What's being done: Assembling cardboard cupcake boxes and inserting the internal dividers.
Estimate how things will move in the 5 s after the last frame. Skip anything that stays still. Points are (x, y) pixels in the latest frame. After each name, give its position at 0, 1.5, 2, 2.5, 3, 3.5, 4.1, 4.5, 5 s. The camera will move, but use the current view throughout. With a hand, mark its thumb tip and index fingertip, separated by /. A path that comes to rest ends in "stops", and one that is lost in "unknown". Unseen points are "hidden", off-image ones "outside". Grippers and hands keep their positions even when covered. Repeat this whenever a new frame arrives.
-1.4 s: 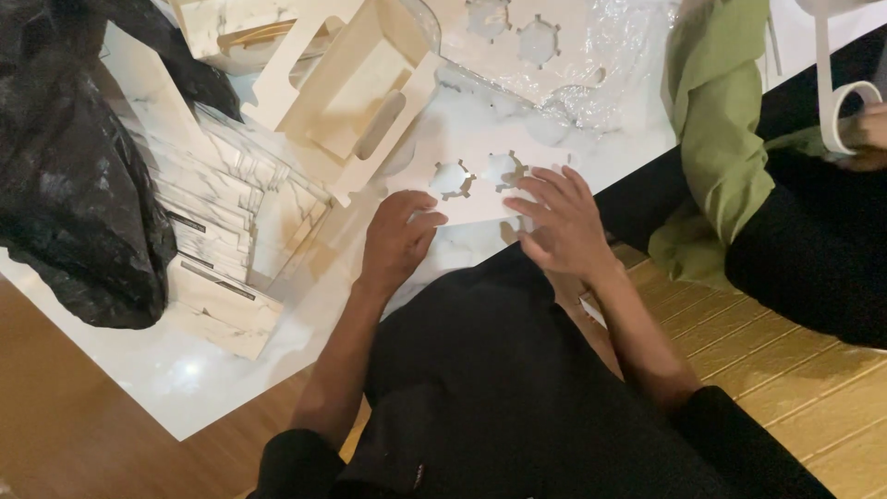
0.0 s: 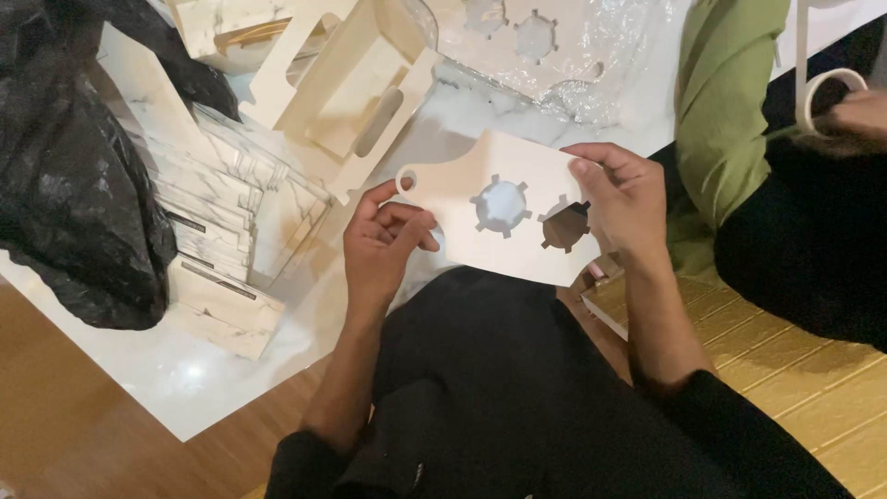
white two-hole cardboard cupcake insert: (527, 212) (467, 207) (476, 182) (476, 204) (477, 206) (478, 197) (475, 195) (476, 197) (467, 196)
left hand: (427, 220)/(407, 182) (434, 205)/(452, 189) (433, 178)/(439, 170) (467, 264)/(465, 226) (470, 257)/(461, 237) (468, 232)/(453, 211) (469, 233)/(441, 181) (463, 229)/(441, 185) (460, 232)/(439, 178)
right hand: (573, 159)/(563, 151) (498, 198)/(490, 194) (480, 261)/(477, 217) (508, 247)/(501, 233) (502, 245)/(507, 235) (503, 219)/(522, 188) (493, 226)/(529, 144) (498, 224)/(501, 173) (485, 209)/(488, 162)

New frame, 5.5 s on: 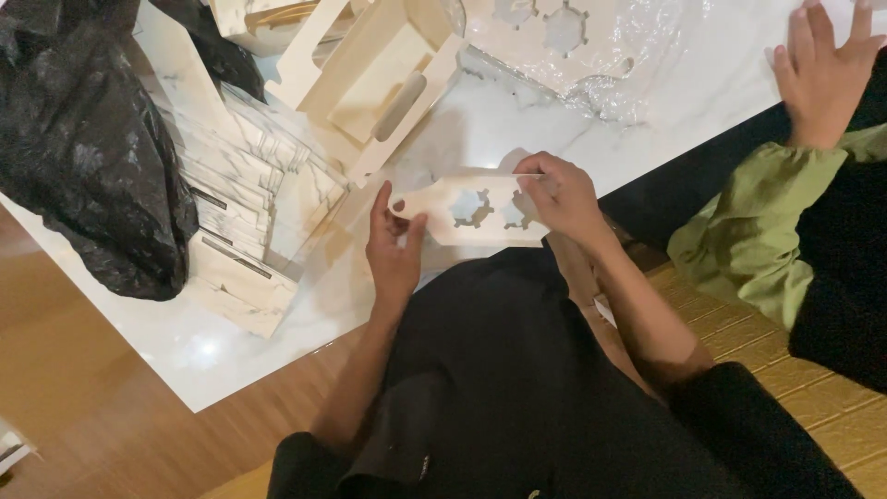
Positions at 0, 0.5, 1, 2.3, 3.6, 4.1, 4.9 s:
white two-hole cardboard cupcake insert: (491, 209) (521, 211) (537, 211) (512, 264) (503, 247) (533, 226) (644, 166)
left hand: (425, 218)/(384, 185) (449, 173)/(457, 206) (494, 202)/(490, 180) (540, 217)/(541, 171) (534, 192)/(535, 181) (531, 195)/(548, 181) (560, 194)/(571, 221)
right hand: (518, 184)/(515, 173) (547, 192)/(549, 179) (558, 189)/(561, 177) (569, 195)/(561, 196) (522, 215)/(536, 188) (549, 217)/(556, 198) (692, 176)/(679, 152)

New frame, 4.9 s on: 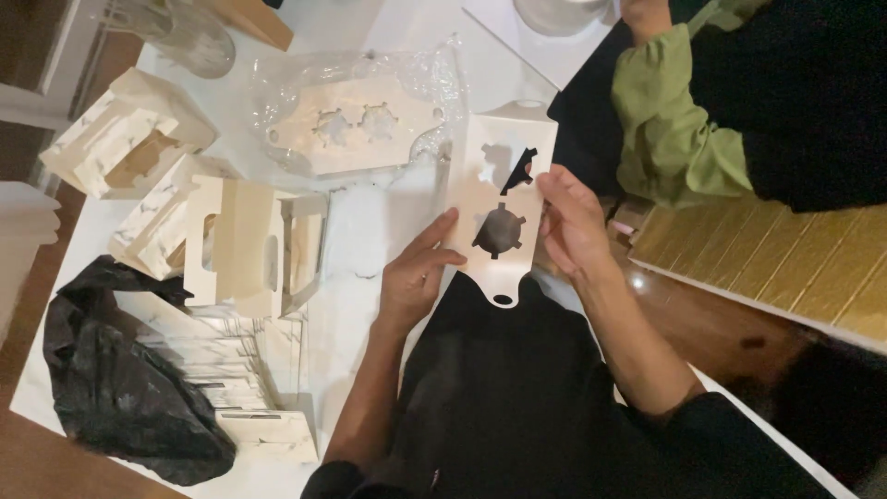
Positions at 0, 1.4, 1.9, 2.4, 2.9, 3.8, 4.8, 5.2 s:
white two-hole cardboard cupcake insert: (500, 198) (501, 265) (499, 264) (496, 264) (499, 270) (494, 269) (490, 199) (468, 203)
left hand: (444, 248)/(464, 261) (487, 212)/(475, 202) (486, 216)/(472, 200) (488, 212)/(477, 199) (494, 221)/(482, 201) (483, 212)/(478, 206) (520, 230)/(524, 206) (512, 218)/(506, 197)
right hand: (549, 183)/(535, 172) (523, 219)/(513, 216) (515, 207)/(507, 213) (518, 216)/(499, 206) (523, 214)/(502, 202) (524, 218)/(499, 201) (536, 217)/(540, 209) (529, 213)/(527, 201)

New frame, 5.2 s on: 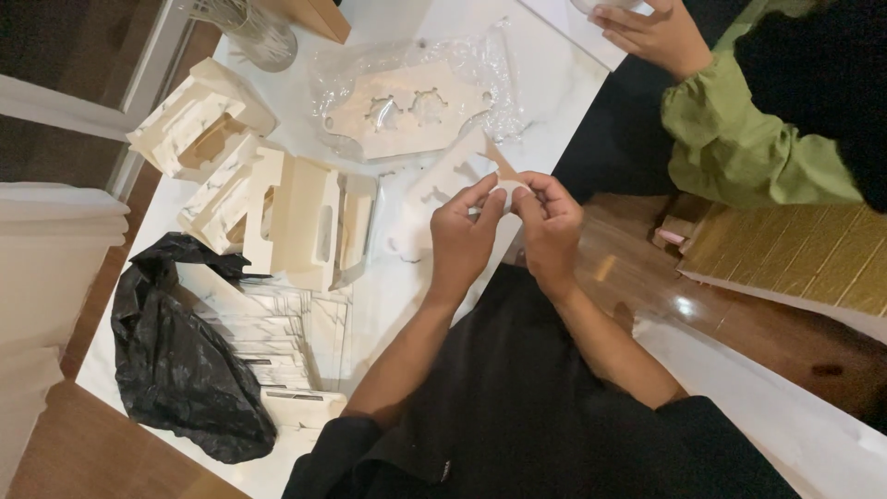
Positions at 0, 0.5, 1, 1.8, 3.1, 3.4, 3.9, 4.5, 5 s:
white two-hole cardboard cupcake insert: (450, 187) (446, 176) (462, 165) (463, 177) (480, 189) (482, 196) (491, 191) (487, 200) (489, 208)
left hand: (499, 196)/(490, 174) (502, 195)/(502, 169) (494, 207)/(491, 181) (505, 209)/(485, 181) (478, 202)/(473, 177) (482, 212)/(479, 190) (460, 201)/(452, 183) (458, 193)/(453, 189) (460, 198)/(459, 186)
right hand: (515, 189)/(512, 176) (513, 195)/(511, 189) (533, 174)/(532, 169) (521, 184)/(526, 166) (489, 208)/(494, 198) (498, 206)/(500, 204) (512, 195)/(515, 193) (492, 207)/(495, 205) (497, 215)/(490, 209)

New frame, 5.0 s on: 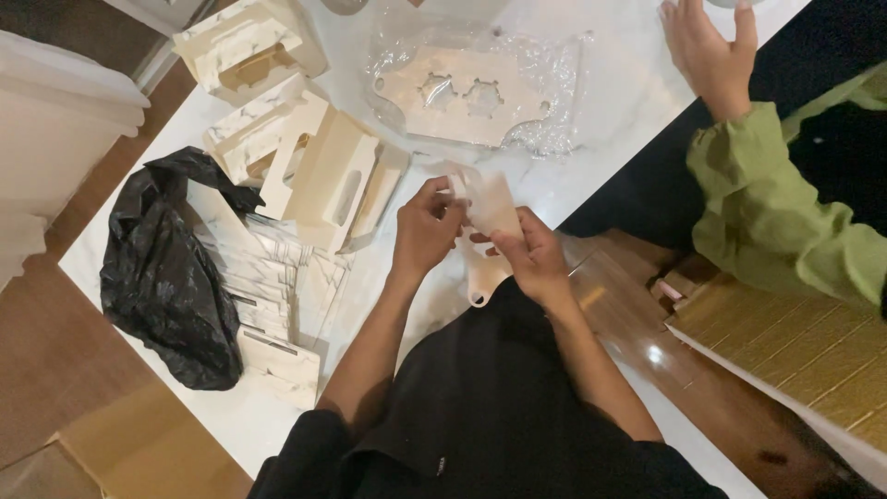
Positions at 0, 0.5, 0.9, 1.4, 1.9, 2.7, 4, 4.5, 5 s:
white two-hole cardboard cupcake insert: (486, 222) (492, 228) (521, 192) (509, 199) (507, 198) (498, 214) (527, 164) (524, 166) (511, 175)
left hand: (461, 203)/(464, 191) (461, 186)/(462, 198) (489, 202)/(474, 177) (491, 211)/(477, 200) (485, 205)/(477, 196) (504, 221)/(501, 209) (506, 248)/(492, 218) (507, 239)/(493, 210) (506, 257)/(494, 228)
right hand: (491, 232)/(486, 223) (491, 238)/(492, 231) (544, 202)/(542, 201) (523, 209)/(518, 201) (523, 219)/(525, 209) (529, 224)/(520, 221) (539, 212)/(539, 214) stops

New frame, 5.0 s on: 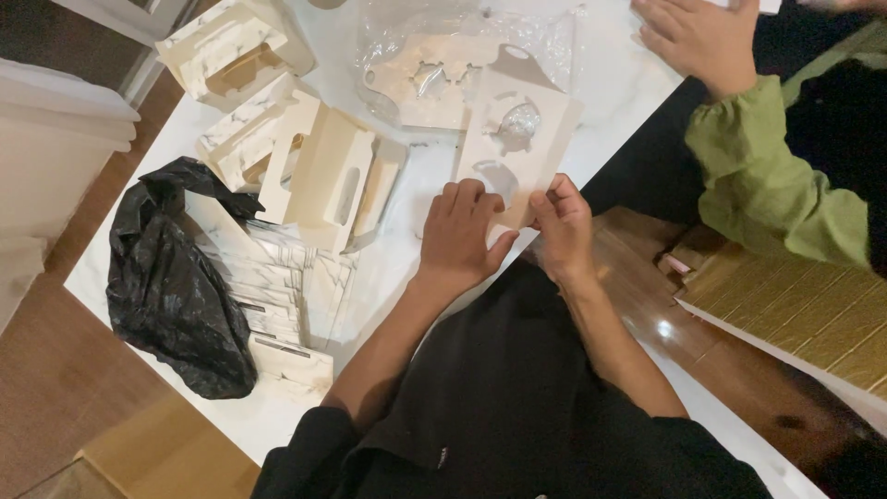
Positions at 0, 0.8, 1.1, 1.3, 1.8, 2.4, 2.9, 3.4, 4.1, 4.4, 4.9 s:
white two-hole cardboard cupcake insert: (510, 152) (509, 141) (496, 125) (475, 127) (518, 136) (507, 135) (501, 141) (482, 151) (472, 168) (475, 176) (469, 180)
left hand: (512, 238)/(497, 209) (473, 207)/(487, 192) (474, 195)/(482, 177) (484, 196)/(484, 179) (499, 205)/(511, 192) (501, 215)/(506, 194) (488, 212)/(493, 197) (475, 198)/(459, 179) (458, 201)/(445, 189) (467, 193)/(443, 195) (459, 196)/(418, 165)
right hand: (537, 192)/(537, 190) (555, 183)/(547, 173) (525, 203)/(516, 195) (526, 207)/(513, 187) (511, 207)/(516, 207) (501, 212)/(508, 215) (510, 216)/(512, 221) (489, 225)/(504, 243) (511, 210)/(541, 159) (513, 212)/(529, 170) (509, 217)/(524, 176)

